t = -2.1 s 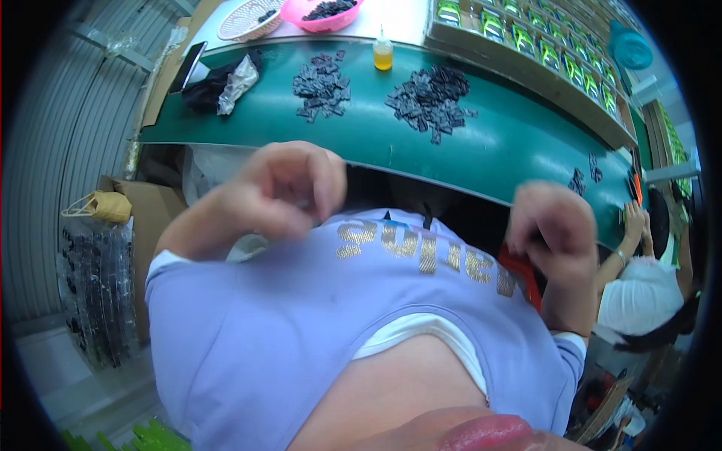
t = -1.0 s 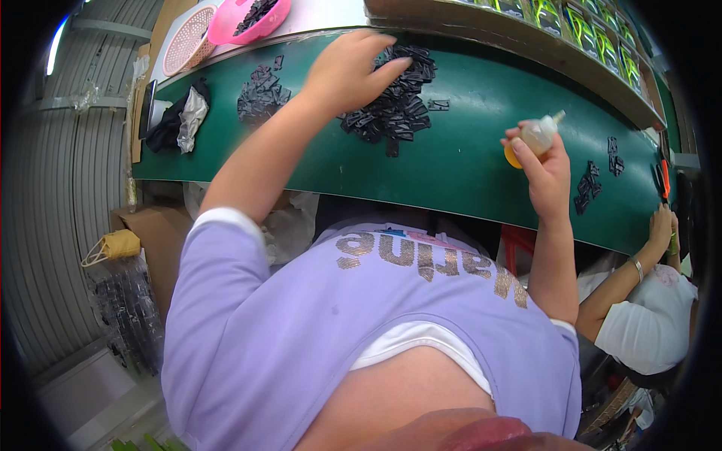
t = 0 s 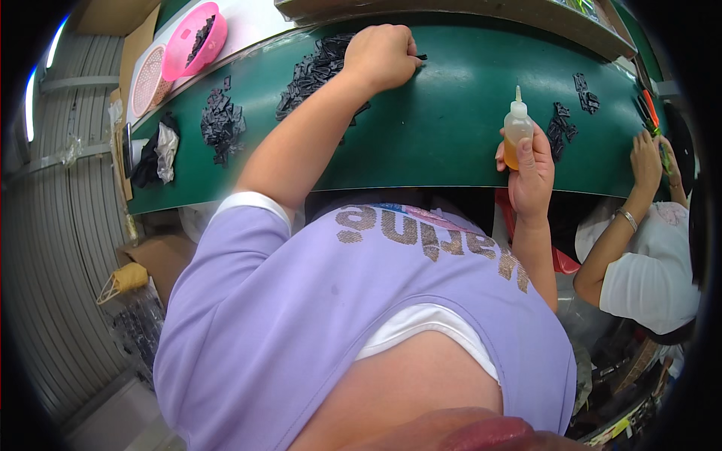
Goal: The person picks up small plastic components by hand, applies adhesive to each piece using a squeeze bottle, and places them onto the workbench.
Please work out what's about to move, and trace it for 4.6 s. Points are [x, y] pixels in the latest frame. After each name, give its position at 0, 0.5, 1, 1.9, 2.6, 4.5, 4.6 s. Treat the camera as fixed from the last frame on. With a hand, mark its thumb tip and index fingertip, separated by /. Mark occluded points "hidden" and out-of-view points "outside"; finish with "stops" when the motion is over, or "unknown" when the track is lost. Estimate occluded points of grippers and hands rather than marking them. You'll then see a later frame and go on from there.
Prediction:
squeeze bottle of yellow glue: [518, 135] [490, 95] [423, 91] [396, 94] [396, 91] [423, 113] [423, 113]
small black plastic part: [421, 58] [422, 127] stops
left hand: [418, 63]/[408, 54] [424, 135]/[431, 125] stops
right hand: [520, 138]/[516, 121] [551, 124]/[538, 94] [476, 106]/[486, 91] [455, 101]/[465, 97] [462, 97]/[468, 93] [465, 129]/[479, 117] [465, 129]/[478, 117]

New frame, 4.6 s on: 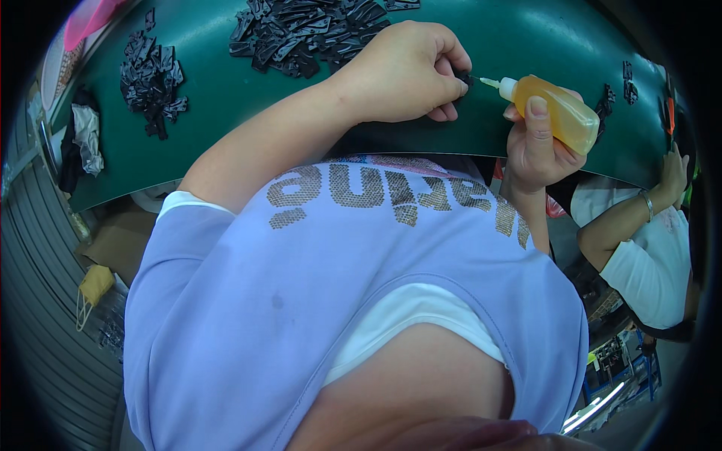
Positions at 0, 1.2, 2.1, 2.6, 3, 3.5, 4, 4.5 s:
squeeze bottle of yellow glue: [552, 112] [549, 118] [601, 126] [596, 128] [567, 129] [559, 126] [563, 125] [553, 130]
small black plastic part: [464, 80] [462, 80] [491, 81] stops
small black plastic part: [403, 3] [403, 3] [403, 3] [448, 14] [472, 92] stops
left hand: [461, 84]/[461, 72] [462, 81]/[460, 70] [485, 83]/[487, 58] [438, 19]/[431, 0] [469, 96]/[470, 84] unknown
right hand: [532, 100]/[549, 89] [533, 110]/[542, 100] [613, 133]/[603, 112] [597, 127]/[598, 112] [557, 119]/[566, 110] [545, 114]/[553, 107] [548, 113]/[558, 104] [538, 124]/[545, 115]

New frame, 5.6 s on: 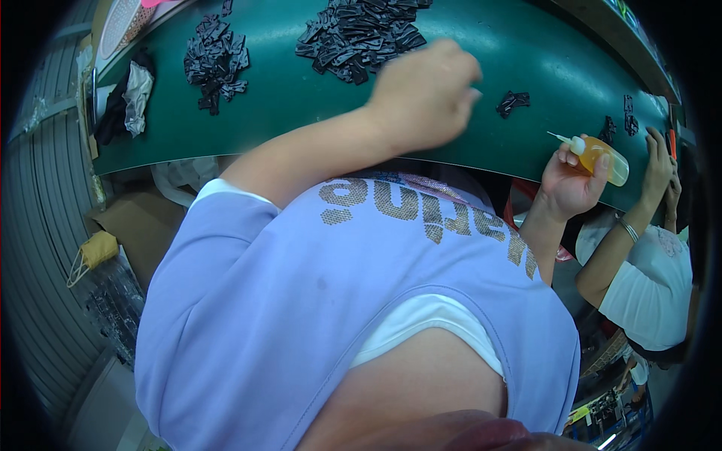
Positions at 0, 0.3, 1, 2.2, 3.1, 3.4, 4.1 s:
squeeze bottle of yellow glue: [601, 159] [597, 153] [592, 150] [560, 140] [554, 144] [550, 143] [592, 153]
small black plastic part: hidden hidden [427, 57] hidden hidden hidden [500, 90]
left hand: [469, 94]/[468, 77] [422, 58]/[414, 47] [422, 52]/[420, 38] unknown
right hand: [607, 165]/[599, 144] [599, 154]/[596, 140] [592, 150]/[592, 135] [545, 129]/[556, 121] [540, 139]/[551, 125] [535, 137]/[548, 123] [595, 155]/[595, 143]

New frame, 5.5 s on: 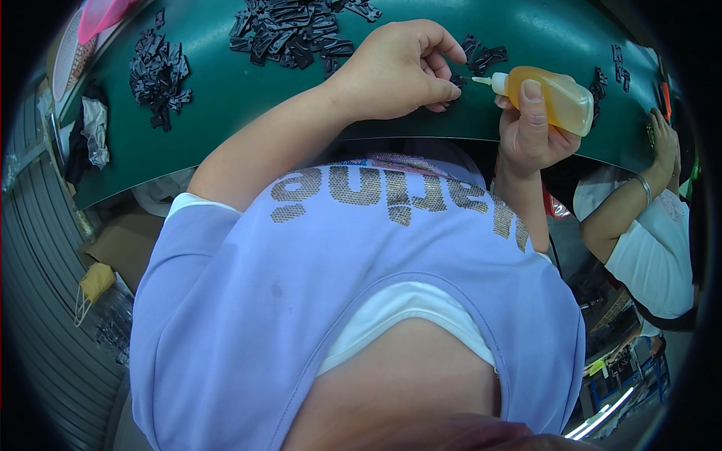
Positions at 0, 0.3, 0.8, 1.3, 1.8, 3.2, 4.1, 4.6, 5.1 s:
squeeze bottle of yellow glue: hidden [542, 95] [542, 105] [539, 104] [594, 117] [550, 91] [555, 109] [542, 104] [550, 100]
small black plastic part: [457, 82] [458, 82] [455, 81] [455, 81] [471, 78] stops
left hand: [453, 90]/[457, 65] [453, 90]/[457, 65] [455, 86]/[457, 59] [455, 88]/[458, 59] [459, 68]/[459, 46] [458, 81]/[458, 69] stops

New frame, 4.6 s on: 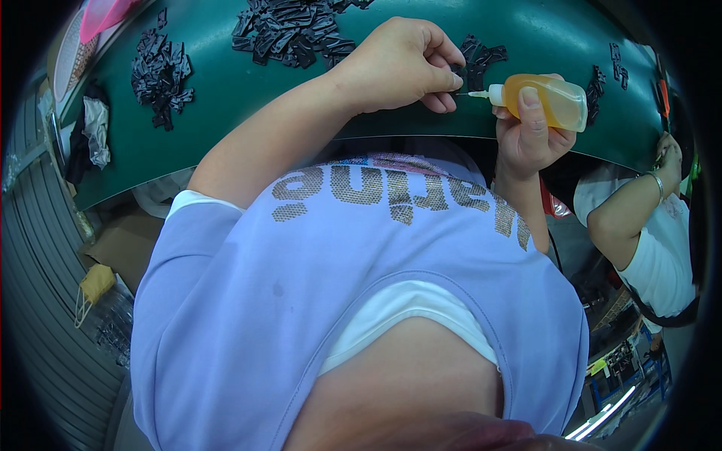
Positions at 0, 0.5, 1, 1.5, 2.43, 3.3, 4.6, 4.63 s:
squeeze bottle of yellow glue: [541, 101] [550, 98] [589, 124] [588, 119] [566, 90] [554, 81] [592, 102] [597, 106]
small black plastic part: hidden hidden hidden [381, 2] [467, 66] hidden [470, 60] [468, 58]
left hand: [459, 79]/[456, 66] [459, 77]/[456, 64] [463, 81]/[466, 38] [373, 3]/outside [466, 73]/[467, 52] unknown
right hand: [525, 94]/[534, 81] [540, 91]/[547, 83] [588, 120]/[589, 114] [586, 115]/[591, 109] [547, 76]/[558, 73] [539, 69]/[548, 64] [581, 101]/[577, 88] [593, 106]/[585, 91]

